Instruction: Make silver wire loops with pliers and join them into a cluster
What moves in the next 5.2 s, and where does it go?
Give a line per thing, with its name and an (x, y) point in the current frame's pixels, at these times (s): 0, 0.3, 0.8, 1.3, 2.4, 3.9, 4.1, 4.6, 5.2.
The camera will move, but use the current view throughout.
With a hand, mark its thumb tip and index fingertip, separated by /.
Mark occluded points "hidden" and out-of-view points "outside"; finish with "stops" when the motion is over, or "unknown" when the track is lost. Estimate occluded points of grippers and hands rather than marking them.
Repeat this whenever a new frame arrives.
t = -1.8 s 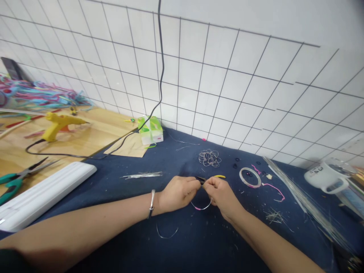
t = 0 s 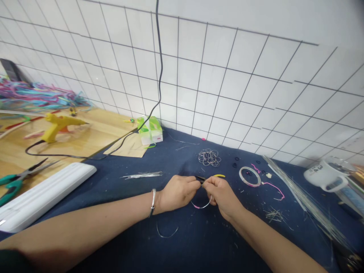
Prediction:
left hand: (195, 188)/(196, 191) (195, 187)/(195, 191) (196, 190)/(194, 193) (195, 187)/(196, 190) (196, 189)/(197, 188) (199, 188)/(199, 191) (199, 188)/(201, 190) (198, 187)/(203, 189) (196, 190)/(201, 186)

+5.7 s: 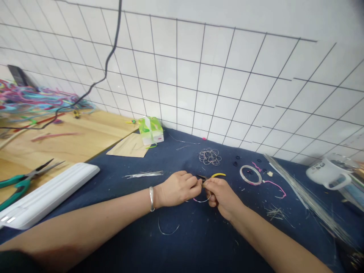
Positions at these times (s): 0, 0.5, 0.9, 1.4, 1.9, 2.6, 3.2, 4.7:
silver wire loop with pink marks: (201, 199) (201, 198) (200, 196) (198, 197) (196, 199) (197, 191) (195, 178) (191, 183)
left hand: (195, 189)/(201, 185) (197, 184)/(201, 184) (199, 181)/(198, 184) (198, 182)/(194, 186) (197, 192)/(198, 193) (197, 183)/(199, 186) (195, 171)/(198, 175) (195, 182)/(196, 187)
right hand: (205, 186)/(209, 189) (205, 185)/(208, 186) (205, 184)/(207, 185) (203, 184)/(204, 188) (201, 187)/(203, 191) (208, 181)/(208, 179) (216, 177)/(213, 175) (207, 185)/(211, 184)

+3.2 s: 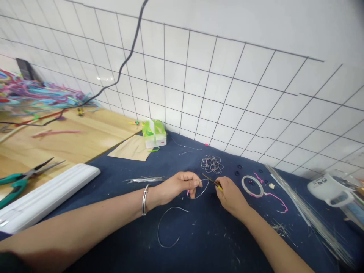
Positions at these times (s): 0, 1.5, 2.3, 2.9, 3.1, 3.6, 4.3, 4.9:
yellow-handled pliers: (217, 184) (215, 195) (217, 192) (216, 192) (215, 193) (216, 193) (215, 194) (213, 197)
left hand: (199, 182)/(202, 186) (199, 194)/(200, 200) (200, 187)/(202, 192) (198, 187)/(200, 188) (197, 190)/(200, 189) (198, 186)/(199, 190) (197, 189)/(200, 191) (196, 193)/(199, 195)
right hand: (219, 188)/(216, 185) (210, 196)/(213, 195) (212, 194)/(215, 193) (210, 194)/(210, 194) (210, 195)/(210, 195) (210, 193)/(213, 196) (210, 194)/(214, 196) (207, 199)/(208, 200)

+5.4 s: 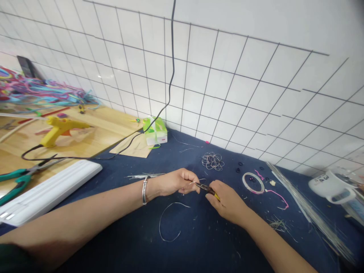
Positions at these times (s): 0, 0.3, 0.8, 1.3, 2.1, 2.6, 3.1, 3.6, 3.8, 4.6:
silver wire loop with pink marks: (195, 184) (194, 187) (194, 188) (197, 170) (199, 175) (198, 174) (203, 182) (210, 184) (210, 181) (201, 183)
yellow-handled pliers: (213, 193) (212, 192) (212, 193) (217, 185) (215, 188) (214, 189) (217, 185) stops
left hand: (198, 186)/(199, 192) (198, 188)/(199, 192) (199, 188)/(199, 192) (196, 175)/(203, 175) (200, 177)/(198, 181) (198, 176)/(197, 182) (203, 189)/(201, 196) (204, 195)/(206, 192) (203, 193)/(205, 187) (201, 178)/(199, 179)
right hand: (209, 195)/(212, 196) (209, 195)/(212, 194) (209, 192)/(216, 192) (213, 187)/(218, 189) (210, 189)/(214, 188) (211, 192)/(215, 185) (212, 190)/(212, 195) (215, 189)/(213, 197) (213, 186)/(211, 194) (202, 193)/(197, 196)

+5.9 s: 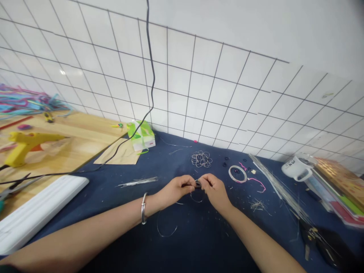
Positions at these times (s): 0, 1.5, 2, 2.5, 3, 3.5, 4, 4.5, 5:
silver wire loop with pink marks: (197, 193) (197, 185) (194, 190) (192, 192) (196, 188) (194, 188) (193, 191) (193, 190) (195, 189)
left hand: (195, 188)/(196, 189) (189, 175)/(197, 180) (191, 178)/(194, 185) (192, 180)/(194, 187) (190, 176)/(196, 183) (191, 179)/(194, 185) (192, 183)/(193, 187) (192, 179)/(193, 183) (191, 179)/(194, 183)
right hand: (204, 179)/(201, 185) (204, 179)/(201, 184) (201, 181)/(198, 186) (199, 184)/(195, 189) (204, 180)/(201, 184) (204, 180)/(201, 184) (199, 184)/(197, 189) (200, 183)/(198, 186) (202, 181)/(199, 184)

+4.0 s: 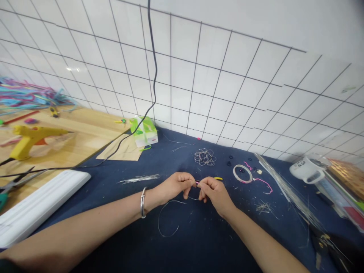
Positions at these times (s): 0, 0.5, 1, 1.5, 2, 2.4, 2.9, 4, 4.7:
silver wire loop with pink marks: (196, 191) (196, 190) (198, 188) (196, 187) (196, 191) (197, 193) (195, 183) (187, 175) (182, 177)
left hand: (195, 182)/(196, 187) (195, 178)/(196, 183) (194, 178)/(197, 183) (194, 178)/(196, 181) (195, 183)/(195, 186) (196, 185)/(196, 188) (192, 174)/(192, 177) (184, 164)/(186, 167) (183, 166)/(186, 168)
right hand: (202, 184)/(200, 189) (203, 182)/(201, 186) (206, 180)/(202, 183) (205, 181)/(200, 184) (200, 185)/(198, 186) (202, 184)/(199, 186) (204, 182)/(202, 185) (208, 184)/(205, 178) (205, 185)/(202, 181)

